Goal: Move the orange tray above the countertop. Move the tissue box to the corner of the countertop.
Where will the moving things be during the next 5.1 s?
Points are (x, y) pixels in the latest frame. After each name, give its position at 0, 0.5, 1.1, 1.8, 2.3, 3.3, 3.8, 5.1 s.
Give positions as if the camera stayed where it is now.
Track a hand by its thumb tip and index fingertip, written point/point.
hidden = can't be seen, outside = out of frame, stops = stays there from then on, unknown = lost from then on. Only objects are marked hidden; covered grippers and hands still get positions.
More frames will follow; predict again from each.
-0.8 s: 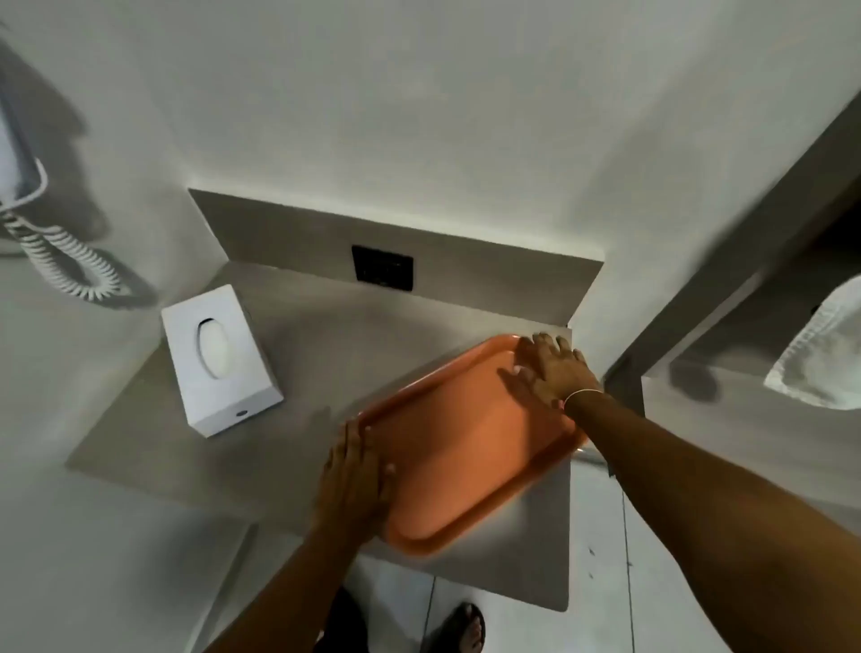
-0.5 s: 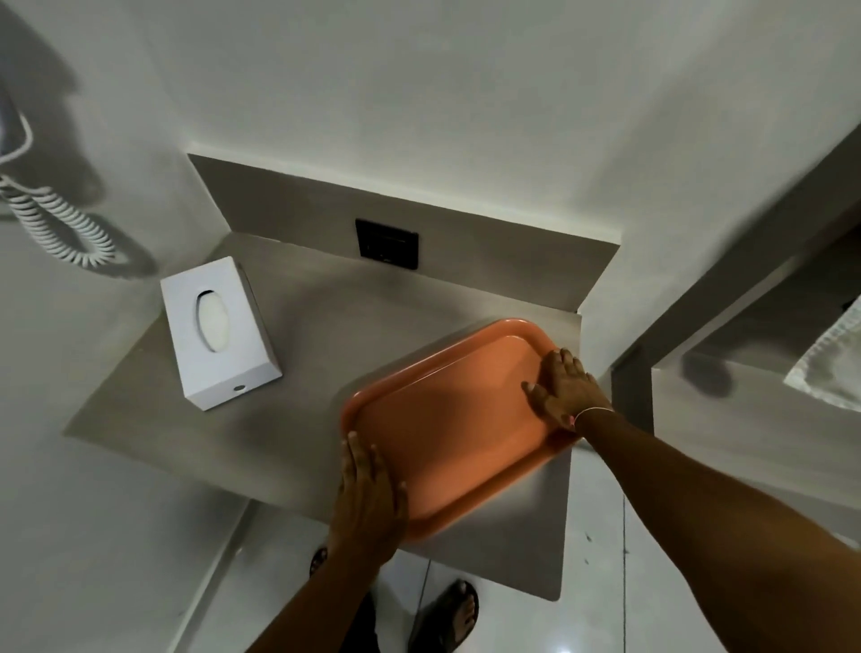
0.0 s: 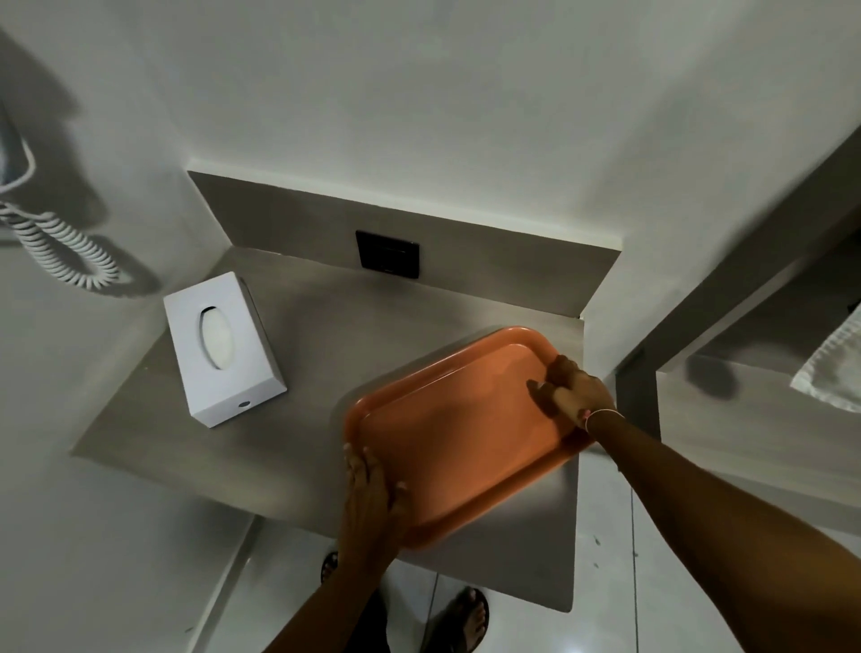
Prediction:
orange plastic tray: (464, 434) (449, 376) (441, 354) (440, 342) stops
white tissue box: (223, 347) (223, 347) (223, 347) (223, 347) (223, 347) (218, 344) (216, 307) (202, 286)
left hand: (401, 482)/(363, 446) (359, 367)/(352, 336) (362, 330)/(360, 300) (352, 403)/(351, 370) (331, 375)/(328, 338) (203, 371)/(175, 341) (185, 322)/(175, 290) (168, 396)/(147, 376)
right hand: (530, 380)/(546, 368) (532, 365)/(537, 372) (521, 359)/(526, 356) (462, 429)/(495, 396) (427, 395)/(457, 360) (242, 351)/(247, 313) (233, 325)/(246, 288) (230, 380)/(210, 337)

